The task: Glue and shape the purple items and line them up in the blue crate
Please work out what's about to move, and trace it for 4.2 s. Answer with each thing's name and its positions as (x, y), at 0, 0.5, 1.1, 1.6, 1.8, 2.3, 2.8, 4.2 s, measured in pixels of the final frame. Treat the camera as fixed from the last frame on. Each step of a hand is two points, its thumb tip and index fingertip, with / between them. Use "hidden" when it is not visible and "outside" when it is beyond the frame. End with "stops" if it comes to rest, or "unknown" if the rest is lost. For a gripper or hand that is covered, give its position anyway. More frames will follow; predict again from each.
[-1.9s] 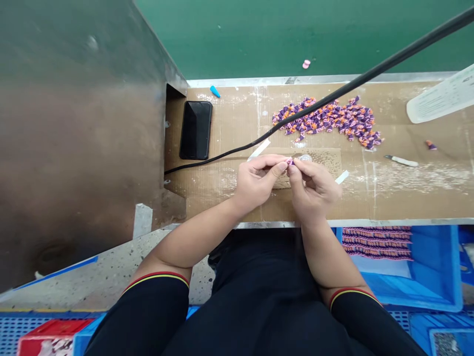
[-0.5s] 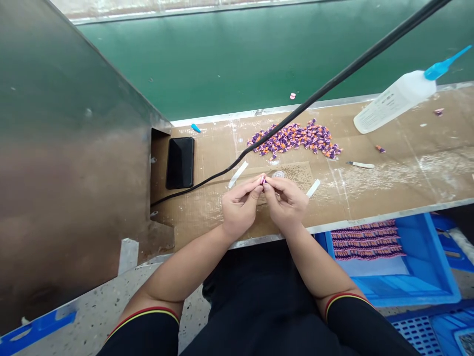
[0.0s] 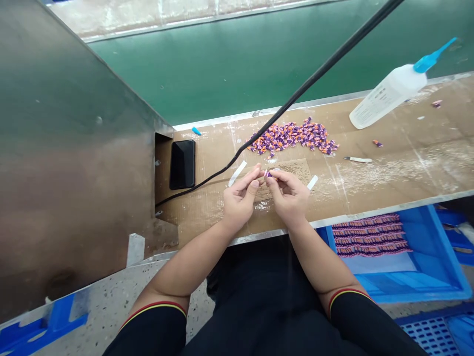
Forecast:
small purple and orange figure: (267, 175) (320, 180) (400, 217) (335, 200) (324, 202) (308, 208) (291, 208) (325, 192)
left hand: (260, 180)/(264, 170) (263, 181)/(269, 180) (268, 180)/(269, 181) (267, 183)/(268, 183) (265, 182)/(268, 183) (268, 186)/(272, 186) (295, 219)/(293, 209) (290, 208)/(286, 199)
right hand: (268, 178)/(265, 173) (317, 179)/(319, 179) (406, 216)/(399, 213) (335, 203)/(330, 199) (336, 200)/(331, 203) (310, 209)/(309, 212) (292, 212)/(288, 214) (321, 197)/(323, 189)

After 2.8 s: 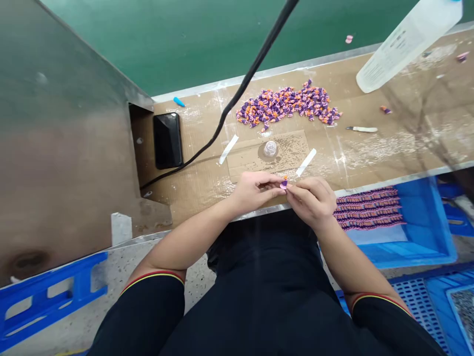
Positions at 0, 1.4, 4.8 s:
small purple and orange figure: (284, 184) (321, 167) hidden
left hand: (288, 195)/(286, 186) (283, 184)/(279, 175) (279, 170)/(270, 160)
right hand: (286, 189)/(281, 190) (317, 173)/(319, 164) unknown

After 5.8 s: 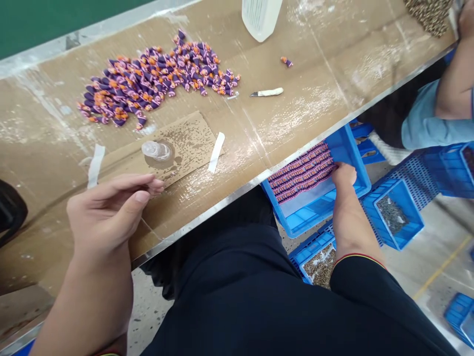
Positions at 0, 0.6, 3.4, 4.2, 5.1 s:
left hand: (156, 190)/(151, 177) (148, 189)/(155, 178) (181, 198)/(182, 187) (120, 240)/(105, 240) (144, 219)/(147, 218)

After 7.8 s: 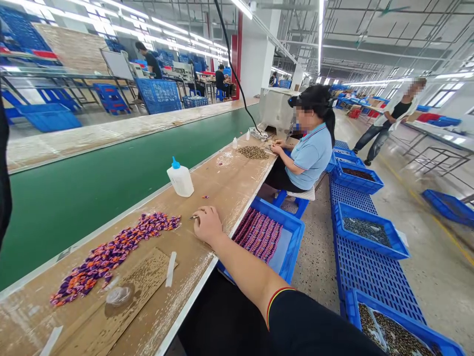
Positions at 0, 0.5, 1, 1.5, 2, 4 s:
small pink piece: hidden hidden hidden hidden (58, 344) (76, 330)
white glue bottle with blue nozzle: (181, 179) (181, 179) (181, 179) (181, 179) (181, 179) (176, 190)
right hand: (196, 220)/(189, 217) (197, 219)/(191, 216) (204, 219)/(200, 215) (187, 227)/(185, 224) (166, 235)/(166, 234) (165, 194)/(168, 172)

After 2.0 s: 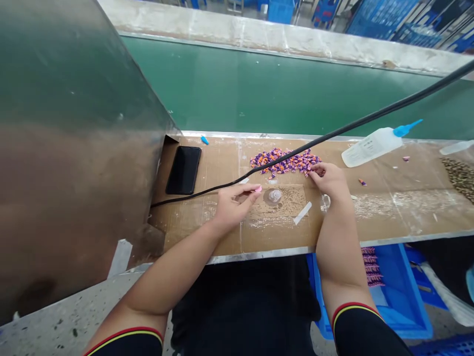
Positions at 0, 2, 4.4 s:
white glue bottle with blue nozzle: (373, 146) (369, 152) (346, 154)
right hand: (308, 174)/(307, 172) (359, 145)/(383, 123) (330, 151)/(336, 141)

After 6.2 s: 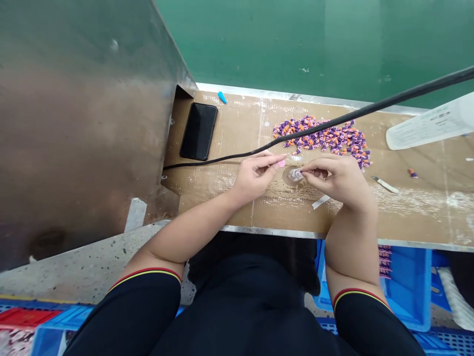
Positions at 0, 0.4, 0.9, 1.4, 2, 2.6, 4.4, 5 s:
small purple and orange figure: (300, 172) (295, 161) (292, 170) (287, 170) (288, 171) (288, 168) (350, 206) (346, 269)
left hand: (285, 164)/(291, 158) (286, 162)/(283, 162) (283, 168)/(284, 169) (287, 171)/(285, 169) (290, 176)/(291, 171) (288, 177)/(291, 167) unknown
right hand: (304, 171)/(299, 175) (294, 166)/(292, 159) (290, 173)/(287, 171) (283, 173)/(284, 172) (285, 174)/(286, 171) (286, 173)/(282, 169) (346, 210)/(344, 208) (350, 277)/(341, 269)

